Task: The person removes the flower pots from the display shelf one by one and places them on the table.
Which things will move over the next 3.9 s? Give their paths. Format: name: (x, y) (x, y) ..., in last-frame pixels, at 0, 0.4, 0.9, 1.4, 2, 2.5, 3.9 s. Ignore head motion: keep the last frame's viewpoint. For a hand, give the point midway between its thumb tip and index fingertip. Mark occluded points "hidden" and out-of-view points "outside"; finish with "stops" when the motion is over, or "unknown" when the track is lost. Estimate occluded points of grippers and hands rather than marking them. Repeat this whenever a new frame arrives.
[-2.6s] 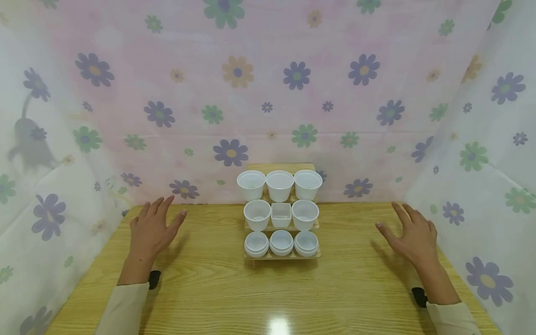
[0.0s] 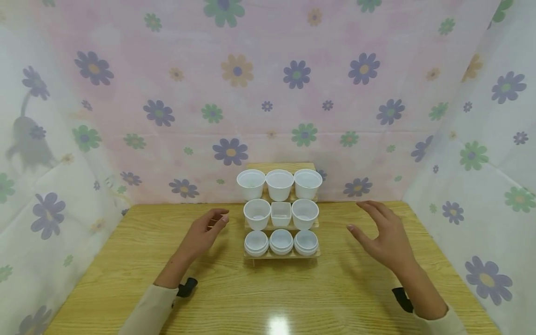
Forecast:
left hand: (223, 214) (229, 218) (235, 224) (237, 226) (244, 239) stops
right hand: (347, 216) (340, 219) (330, 225) (320, 233) (310, 240) (307, 245) (302, 244)

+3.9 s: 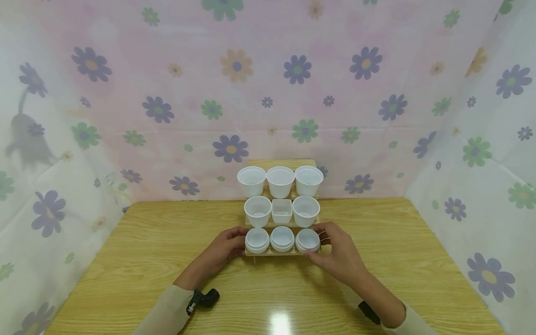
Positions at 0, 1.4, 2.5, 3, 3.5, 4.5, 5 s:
small round white pot: (307, 241) (306, 248) (291, 260) (279, 266) (272, 273) (262, 279) (260, 276)
right hand: (303, 241) (300, 249) (285, 262) (274, 268) (266, 274) (256, 279) (254, 278)

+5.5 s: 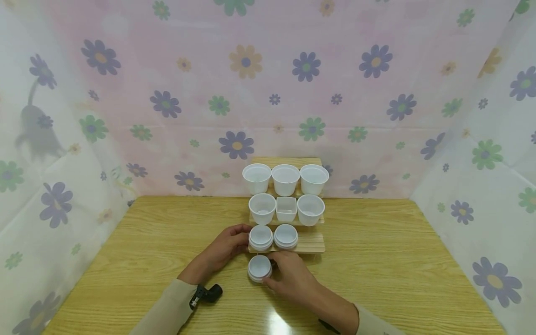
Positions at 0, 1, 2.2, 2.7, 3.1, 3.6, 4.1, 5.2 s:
small round white pot: (286, 237) (286, 237) (286, 237) (286, 237) (286, 236) (288, 240) (288, 245) (288, 260)
right hand: (258, 270) (260, 272) (282, 243) (281, 238) (281, 238) (282, 241) (282, 246) (283, 262)

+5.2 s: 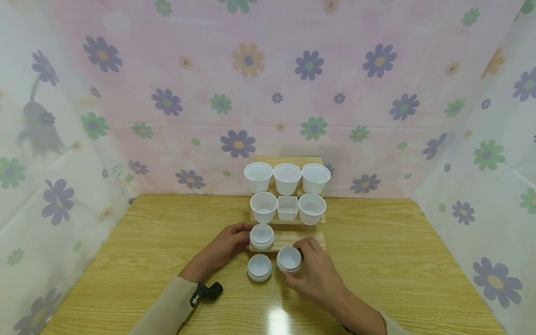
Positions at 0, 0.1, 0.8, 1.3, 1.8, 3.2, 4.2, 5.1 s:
small round white pot: (289, 260) (289, 261) (286, 269) stops
right hand: (284, 261) (284, 263) (279, 270) (279, 269) (279, 268) (276, 250) (258, 239) (255, 238)

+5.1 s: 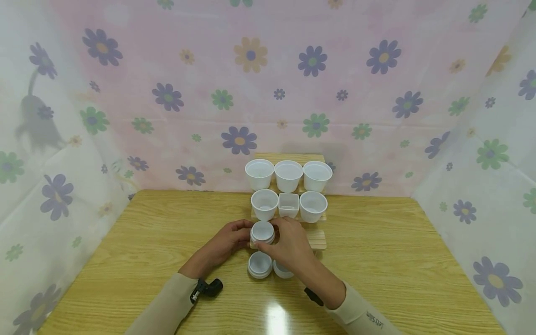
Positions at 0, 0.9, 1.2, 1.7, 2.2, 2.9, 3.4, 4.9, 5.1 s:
small round white pot: (262, 234) (267, 236) (271, 236) (276, 237) (286, 238) (300, 242) (308, 246) (313, 264) (313, 264)
right hand: (255, 236) (260, 237) (263, 239) (268, 238) (278, 241) (292, 243) (302, 248) (307, 267) (307, 268)

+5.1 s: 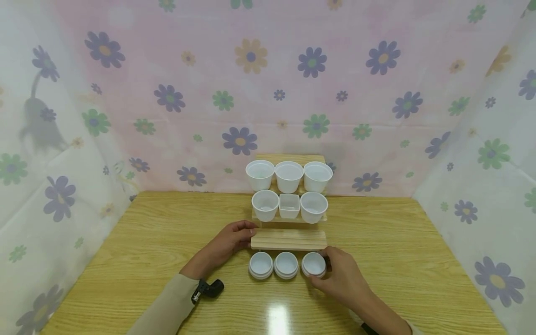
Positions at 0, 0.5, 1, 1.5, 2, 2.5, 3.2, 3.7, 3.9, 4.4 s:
right hand: (308, 269) (307, 268) (306, 268) (312, 258) (319, 239) (319, 223) (313, 211) (309, 207) stops

